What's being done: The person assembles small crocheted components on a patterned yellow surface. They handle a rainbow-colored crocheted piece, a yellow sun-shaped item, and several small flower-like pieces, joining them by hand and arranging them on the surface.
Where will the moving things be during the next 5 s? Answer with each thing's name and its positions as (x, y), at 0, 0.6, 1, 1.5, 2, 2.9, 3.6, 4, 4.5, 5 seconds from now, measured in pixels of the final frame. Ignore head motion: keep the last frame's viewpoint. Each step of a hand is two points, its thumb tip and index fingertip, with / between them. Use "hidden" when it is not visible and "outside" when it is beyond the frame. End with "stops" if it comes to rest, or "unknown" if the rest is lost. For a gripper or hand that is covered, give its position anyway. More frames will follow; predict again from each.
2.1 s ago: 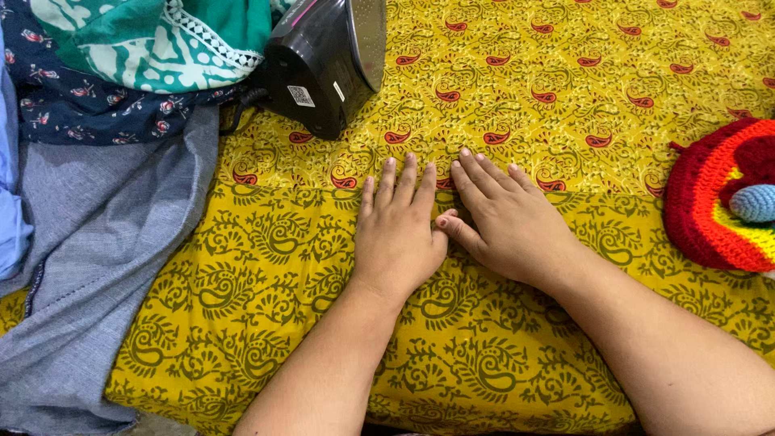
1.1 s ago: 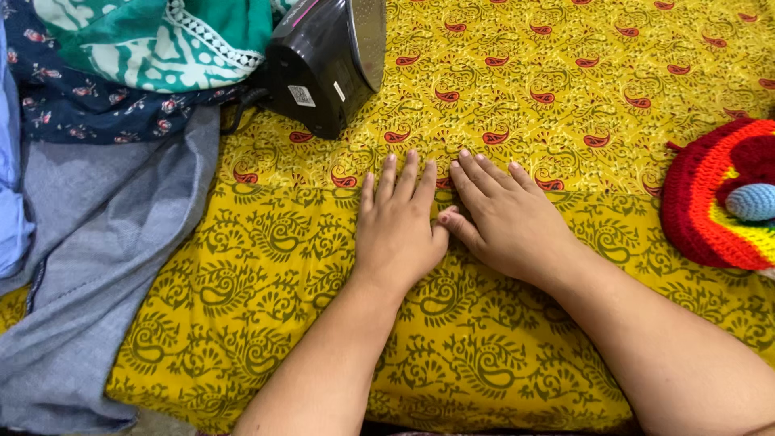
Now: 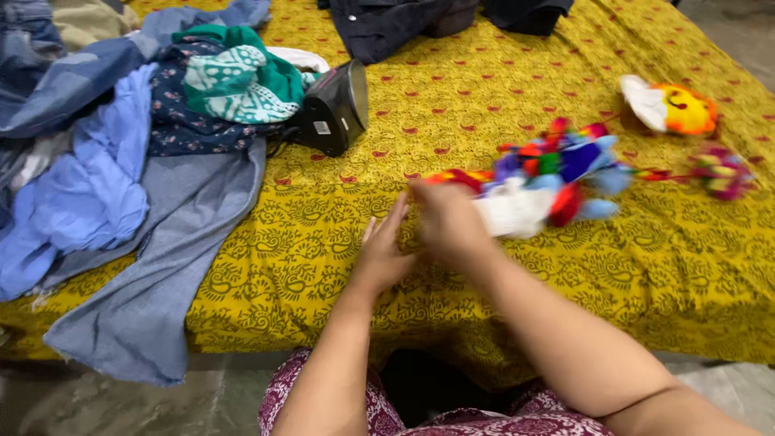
rainbow crocheted hanging with bird and flowers: (533, 184) (461, 205) (413, 217) (412, 216) (415, 211) (398, 215) (382, 218) (369, 202) (391, 211) (392, 211)
yellow crocheted sun with white cloud: (672, 108) (672, 108) (672, 108) (672, 108) (598, 133) (487, 160) (489, 203) (629, 84) (671, 142) (557, 207)
left hand: (427, 240)/(408, 193) (365, 217)/(363, 187) (298, 214)/(270, 191) (392, 254)/(385, 223) (393, 267)/(384, 234) (412, 230)/(396, 190) (391, 215)/(391, 192) (377, 206)/(371, 181) (401, 231)/(399, 201) (397, 230)/(410, 193)
right hand: (424, 207)/(413, 187) (546, 207)/(545, 170) (506, 218)/(501, 172) (473, 242)/(465, 224) (539, 127)/(540, 128) (572, 201)/(557, 196) (507, 242)/(500, 185) (612, 107)/(639, 78) (671, 142)/(678, 131) (504, 211)/(500, 199)

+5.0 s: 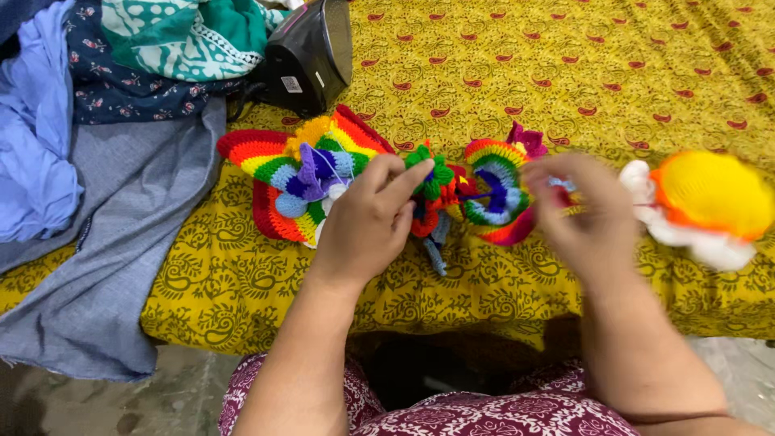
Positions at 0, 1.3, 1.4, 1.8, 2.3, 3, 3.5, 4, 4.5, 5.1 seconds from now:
rainbow crocheted hanging with bird and flowers: (412, 188) (444, 206) (444, 206) (438, 215) (445, 211) (434, 226) (435, 222) (446, 230) (447, 226) (467, 197)
left hand: (413, 205)/(432, 164) (404, 233)/(423, 225) (417, 250)/(427, 242) (429, 228)/(426, 220) (465, 245)/(441, 204) (440, 222)/(444, 206) (407, 252)/(434, 227) (444, 265)/(464, 233) (463, 238)/(471, 233) (471, 246)/(466, 182)
right hand: (540, 189)/(537, 175) (529, 195)/(506, 195) (523, 196)/(502, 194) (518, 242)/(495, 232) (480, 251)/(480, 232) (486, 227)/(491, 217) (477, 246)/(477, 232) (485, 238)/(483, 228) (488, 230)/(486, 218) (532, 174)/(538, 178)

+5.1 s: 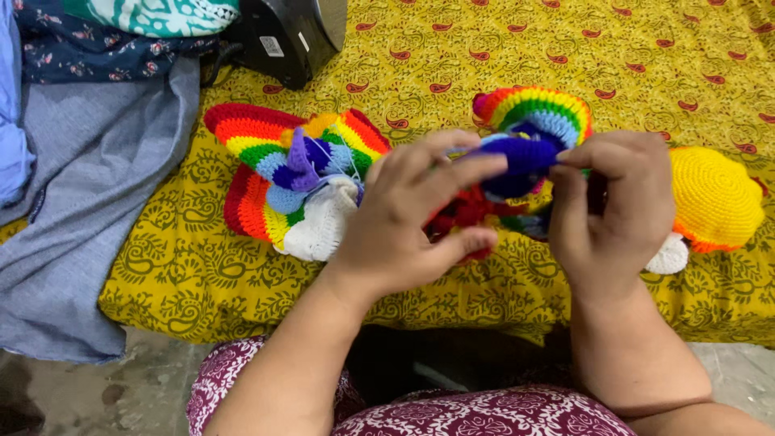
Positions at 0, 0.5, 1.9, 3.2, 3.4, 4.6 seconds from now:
rainbow crocheted hanging with bird and flowers: (484, 182) (452, 196) (442, 220) (444, 174) (444, 184) (435, 190)
left hand: (485, 238)/(488, 166) (461, 240)/(431, 216) (416, 164)/(430, 154) (432, 182)/(407, 140) (432, 160)/(394, 124) (427, 249)/(422, 224)
right hand: (560, 159)/(568, 164) (515, 185)/(518, 173) (480, 255)/(458, 234) (474, 204)/(475, 180) (469, 213)/(468, 193) (455, 275)/(454, 225)

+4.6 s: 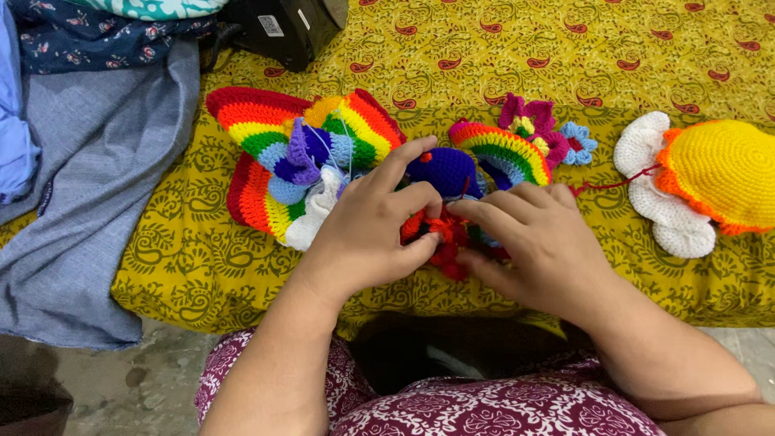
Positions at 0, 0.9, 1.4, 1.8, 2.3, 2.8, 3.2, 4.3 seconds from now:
left hand: (431, 243)/(425, 218) (461, 226)/(446, 211) (436, 217)/(433, 211) (441, 228)/(440, 206) (464, 225)/(461, 212) (460, 206)/(456, 198) (440, 202)/(430, 211) (447, 231)/(435, 220)
right hand: (460, 268)/(459, 218) (517, 193)/(508, 165) (500, 212)/(491, 194) (485, 229)/(474, 212) (498, 199)/(513, 189) (495, 232)/(497, 195) (474, 233)/(471, 212) (501, 192)/(503, 171)

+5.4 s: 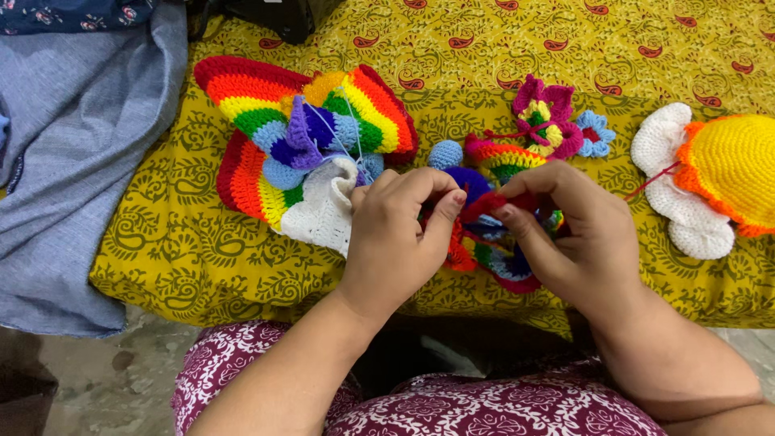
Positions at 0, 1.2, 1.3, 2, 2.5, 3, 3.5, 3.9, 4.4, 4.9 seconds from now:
rainbow crocheted hanging with bird and flowers: (460, 194) (468, 170) (465, 170) (470, 162) (462, 175) (461, 182) (459, 173) (462, 178) (463, 168) (473, 172)
left hand: (463, 196)/(456, 197) (480, 252)/(488, 266) (467, 231)/(478, 243) (457, 218)/(477, 176) (437, 215)/(458, 199) (457, 223)/(445, 216) (449, 207)/(448, 189) (450, 228)/(459, 202) (456, 197)/(470, 191) (476, 212)/(478, 201)
right hand: (504, 209)/(511, 192) (491, 219)/(507, 191) (491, 210)/(500, 179) (517, 185)/(509, 143) (478, 222)/(485, 164) (491, 196)/(510, 164) (474, 264)/(486, 216) (529, 240)/(516, 205) (556, 185)/(577, 184) (487, 220)/(494, 192)

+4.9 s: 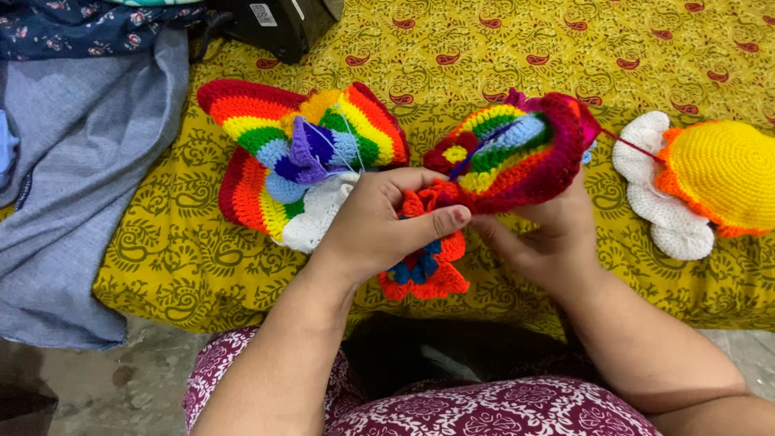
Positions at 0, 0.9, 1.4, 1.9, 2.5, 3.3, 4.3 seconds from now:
rainbow crocheted hanging with bird and flowers: (454, 176) (450, 163) (439, 175) (440, 178) (443, 182) (449, 193) (456, 203)
left hand: (458, 213)/(460, 204) (447, 211)/(461, 185) (436, 218)/(438, 205) (435, 224)/(435, 214) (432, 196)/(431, 189) (435, 190)/(435, 189) (446, 195)/(446, 195)
right hand: (470, 221)/(474, 194) (580, 255)/(564, 224) (536, 297)/(504, 266) (489, 205)/(476, 188) (466, 219)/(449, 190) (499, 212)/(507, 195) (491, 257)/(490, 244)

